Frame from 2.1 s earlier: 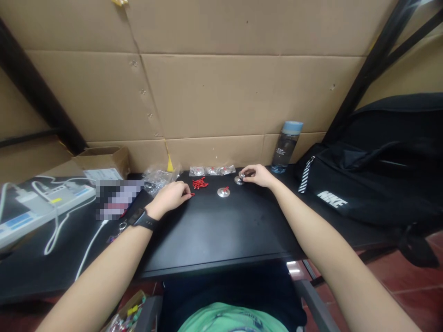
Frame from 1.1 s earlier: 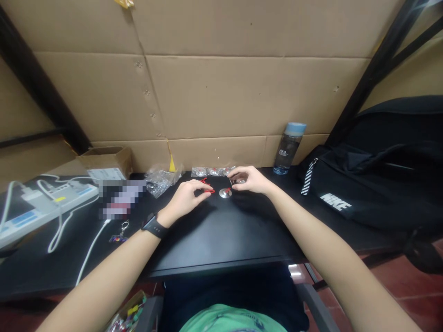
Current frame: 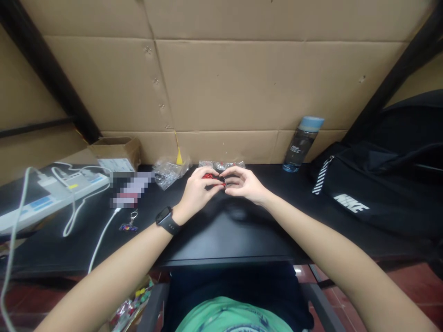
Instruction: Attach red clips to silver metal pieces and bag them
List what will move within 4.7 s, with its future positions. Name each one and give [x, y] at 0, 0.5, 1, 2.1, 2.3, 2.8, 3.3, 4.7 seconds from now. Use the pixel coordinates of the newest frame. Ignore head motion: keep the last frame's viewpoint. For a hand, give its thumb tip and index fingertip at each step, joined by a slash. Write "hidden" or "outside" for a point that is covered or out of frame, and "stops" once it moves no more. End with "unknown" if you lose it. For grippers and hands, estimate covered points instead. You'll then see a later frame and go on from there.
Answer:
left hand: [223, 185]/[225, 184] [220, 184]/[221, 185] [219, 186]/[219, 186] [217, 186]/[219, 188] [217, 186]/[218, 188] [221, 182]/[218, 174] [220, 193]/[218, 174] [222, 195]/[227, 187]
right hand: [227, 193]/[224, 176] [224, 194]/[222, 179] [222, 194]/[217, 179] [220, 197]/[218, 176] [220, 197]/[218, 175] [223, 193]/[220, 174] [228, 183]/[224, 180] [222, 186]/[221, 189]

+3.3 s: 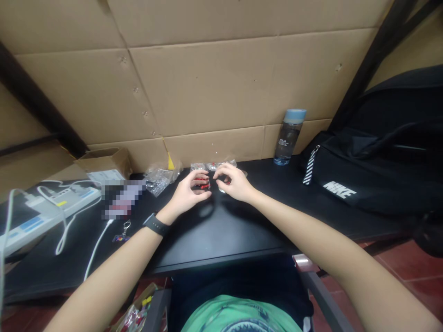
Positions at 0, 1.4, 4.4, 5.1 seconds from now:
silver metal disc: [210, 183] [214, 186] [239, 183] [237, 187]
small red clip: [208, 185] [212, 187] hidden [237, 183]
left hand: [210, 194]/[207, 175] [212, 196]/[216, 187] [279, 319]/[293, 287] [227, 189]/[227, 187]
right hand: [217, 183]/[213, 180] [212, 186]/[212, 190] [243, 181]/[237, 180] [238, 185]/[237, 185]

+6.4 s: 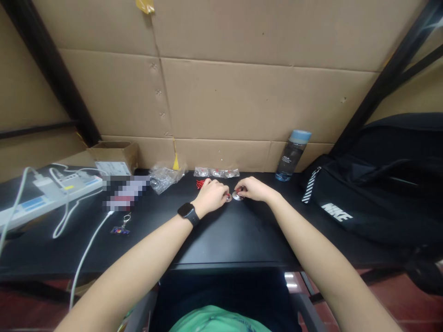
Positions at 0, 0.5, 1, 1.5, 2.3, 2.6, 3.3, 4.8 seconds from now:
silver metal disc: [237, 196] [237, 196] [237, 196] [237, 196] [236, 197] [236, 197] [237, 196] [225, 177]
silver metal disc with red clip: [228, 197] [227, 197] [226, 197] [225, 198] [222, 199] [222, 199] [224, 201] [222, 177]
small red clip: [238, 192] [239, 192] [238, 194] [239, 193] [238, 193] [239, 193] [238, 192] [227, 176]
left hand: [227, 194]/[226, 198] [227, 194]/[227, 199] [224, 195]/[230, 193] [224, 197]/[226, 200] [220, 200]/[223, 199] [218, 199]/[222, 200] [224, 199]/[225, 202] [225, 178]/[224, 175]
right hand: [240, 194]/[235, 194] [241, 194]/[238, 195] [241, 197]/[238, 196] [239, 199]/[236, 197] [241, 199]/[235, 197] [241, 199]/[235, 197] [240, 197]/[237, 197] [227, 180]/[225, 179]

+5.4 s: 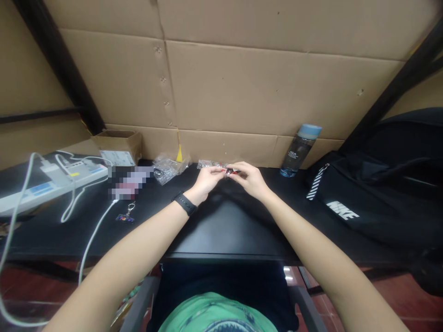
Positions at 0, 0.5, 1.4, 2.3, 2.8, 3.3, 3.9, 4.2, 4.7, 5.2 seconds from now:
silver metal disc: [229, 172] [228, 172] [230, 175] [231, 184] [233, 185] [240, 179] [238, 181] [238, 189] [242, 193] [236, 192]
silver metal disc with red clip: [225, 172] [226, 172] [229, 175] [231, 185] [232, 186] [239, 180] [237, 182] [236, 190] [241, 195] [236, 193]
small red clip: [229, 172] [230, 174] [232, 176] [232, 183] [237, 181] [241, 179] [239, 181] [240, 188] [239, 192] [234, 193]
small clear plastic bag: hidden hidden hidden hidden [171, 166] [212, 174] [228, 195] stops
left hand: [229, 174]/[229, 172] [226, 174]/[228, 173] [219, 180]/[224, 174] [179, 181]/[178, 167] [164, 170]/[162, 170] [203, 176]/[204, 178] [220, 193]/[223, 193] [218, 202]/[226, 195] stops
right hand: [230, 175]/[226, 168] [230, 176]/[223, 171] [233, 182]/[225, 173] [232, 189]/[222, 182] [232, 191]/[223, 183] [239, 185]/[231, 176] [236, 190]/[228, 178] [240, 197]/[233, 190] [242, 202]/[238, 195] [236, 202]/[231, 193]

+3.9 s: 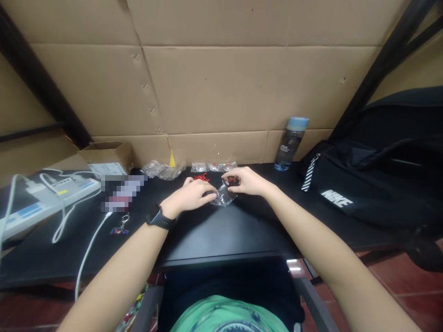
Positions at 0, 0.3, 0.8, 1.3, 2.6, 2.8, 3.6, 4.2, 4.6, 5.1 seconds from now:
silver metal disc: [231, 181] [232, 188] [237, 192] [231, 191] [222, 195] [221, 195] [219, 195] [216, 193] [215, 192] [213, 194]
silver metal disc with red clip: [230, 182] [230, 189] [236, 194] [231, 192] [221, 197] [220, 196] [218, 196] [215, 194] [215, 193] [212, 195]
small red clip: [232, 180] [234, 186] [234, 191] [228, 193] [219, 195] [218, 195] [216, 195] [214, 190] [213, 191] hidden
small clear plastic bag: [222, 196] [223, 198] [223, 198] [221, 198] [217, 197] [216, 196] [215, 195] [212, 193] stops
left hand: [214, 195]/[218, 194] [213, 204]/[221, 196] [213, 205]/[220, 196] [213, 206]/[220, 196] [218, 204]/[221, 185] [219, 205]/[220, 184] [219, 202]/[221, 184] [214, 203]/[218, 182] [208, 202]/[213, 189] [208, 202]/[214, 189]
right hand: [230, 189]/[221, 179] [235, 196]/[227, 190] [237, 201]/[233, 194] [232, 201]/[226, 193] [225, 200]/[221, 191] [224, 200]/[221, 190] [221, 199]/[219, 191] [219, 197]/[217, 190] stops

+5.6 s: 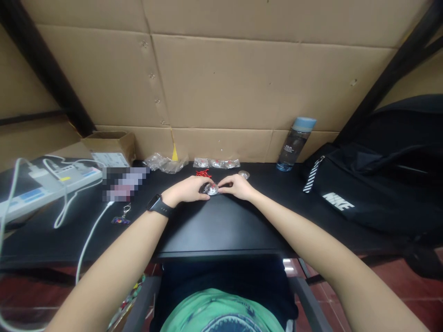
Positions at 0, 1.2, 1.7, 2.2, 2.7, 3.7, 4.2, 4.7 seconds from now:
small clear plastic bag: [210, 189] [209, 189] [207, 188] [206, 189] [210, 187] [216, 188] [218, 187] [220, 186]
left hand: [209, 198]/[215, 186] [208, 195]/[211, 184] [207, 195]/[211, 184] [206, 195]/[211, 181] [209, 193]/[211, 177] [217, 181]/[220, 171] [215, 181]/[217, 178] [212, 183]/[215, 180]
right hand: [218, 191]/[217, 187] [226, 190]/[209, 184] [228, 190]/[210, 188] [224, 192]/[206, 187] [220, 190]/[217, 191] [224, 174]/[222, 175] [228, 184]/[222, 171] [227, 183]/[224, 177]

